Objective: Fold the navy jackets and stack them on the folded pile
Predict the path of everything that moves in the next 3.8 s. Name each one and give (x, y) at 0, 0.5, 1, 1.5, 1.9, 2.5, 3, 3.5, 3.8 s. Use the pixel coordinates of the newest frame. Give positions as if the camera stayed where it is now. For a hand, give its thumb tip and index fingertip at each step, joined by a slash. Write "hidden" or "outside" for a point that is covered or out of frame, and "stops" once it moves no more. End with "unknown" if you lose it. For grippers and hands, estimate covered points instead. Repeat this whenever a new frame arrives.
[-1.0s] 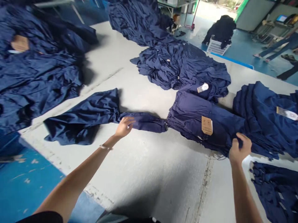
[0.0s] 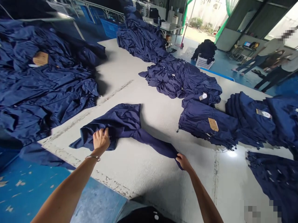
navy hooded jacket: (125, 124) (168, 149) (168, 152) (175, 174) (186, 171) (176, 172) (178, 170) (174, 174) (174, 174)
left hand: (108, 136)/(107, 129) (162, 165)/(164, 162) (177, 164)/(176, 168) (192, 156)/(191, 152) (160, 149)/(156, 151) (183, 155)/(181, 145) (166, 152)/(164, 152) (141, 177)/(142, 161) (148, 161)/(149, 158)
right hand: (176, 158)/(176, 160) (236, 183)/(235, 181) (178, 170)/(178, 174) unknown

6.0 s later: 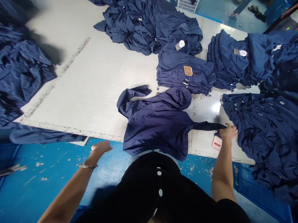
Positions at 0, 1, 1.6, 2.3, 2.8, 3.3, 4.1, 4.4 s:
navy hooded jacket: (157, 125) hidden (153, 119) (154, 120) (152, 119) (157, 118) (173, 120) (175, 120)

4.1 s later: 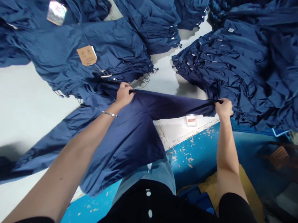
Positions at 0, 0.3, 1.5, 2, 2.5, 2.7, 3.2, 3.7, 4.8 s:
navy hooded jacket: (122, 136) (126, 133) (124, 132) (106, 135) (115, 138) (112, 140) (113, 139) (116, 137) (123, 135)
left hand: (135, 91)/(134, 90) (139, 100)/(138, 92) (142, 106)/(139, 98) unknown
right hand: (214, 101)/(215, 99) (189, 103)/(190, 99) (219, 97)/(220, 102) (64, 165)/(63, 162) (145, 118)/(144, 115) (140, 123)/(138, 119) (139, 95)/(143, 95) (149, 90)/(149, 89) (122, 125)/(121, 117)

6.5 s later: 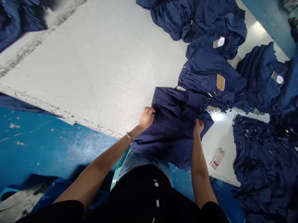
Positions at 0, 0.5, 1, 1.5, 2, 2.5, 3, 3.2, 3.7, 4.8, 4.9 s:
navy hooded jacket: (171, 127) (174, 126) (175, 126) (176, 126) (174, 125) (175, 124) (176, 124) (172, 128) (173, 128) (178, 131) (178, 133)
left hand: (153, 114)/(156, 113) (152, 111)/(154, 109) (152, 112)/(155, 113) (158, 111)/(164, 107) (164, 103)/(166, 98) (167, 109)/(168, 102) (167, 110)/(167, 102) (163, 115)/(164, 108) (160, 118)/(162, 111) (168, 123)/(171, 121) (178, 121)/(180, 121)
right hand: (198, 118)/(197, 118) (211, 127)/(209, 131) (213, 126)/(211, 130) (188, 120)/(186, 118) (177, 125)/(179, 119) (183, 120)/(186, 116) (189, 124)/(193, 119) (185, 131)/(190, 126) (190, 132)/(191, 128) (194, 138)/(189, 136) (196, 133)/(192, 131)

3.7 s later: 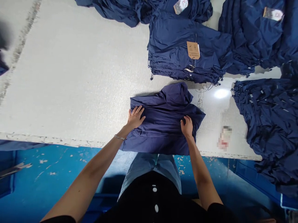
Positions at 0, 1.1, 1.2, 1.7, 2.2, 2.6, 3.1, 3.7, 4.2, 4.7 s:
navy hooded jacket: (162, 121) (165, 123) (165, 125) (166, 126) (166, 127) (164, 126) stops
left hand: (145, 115)/(145, 108) (149, 118)/(153, 115) (159, 112)/(163, 111) (155, 111)/(158, 113) (156, 112)/(156, 112) (153, 107)/(154, 109) (155, 105)/(157, 105) (162, 117)/(161, 108) (162, 109)/(164, 106) (165, 104)/(167, 105)
right hand: (182, 119)/(182, 115) (185, 125)/(181, 124) (186, 119)/(181, 118) (191, 116)/(189, 116) (196, 111)/(195, 112) (188, 110)/(188, 111) (173, 120)/(173, 114) (173, 118)/(175, 110) (177, 111)/(175, 111) (173, 106)/(172, 103)

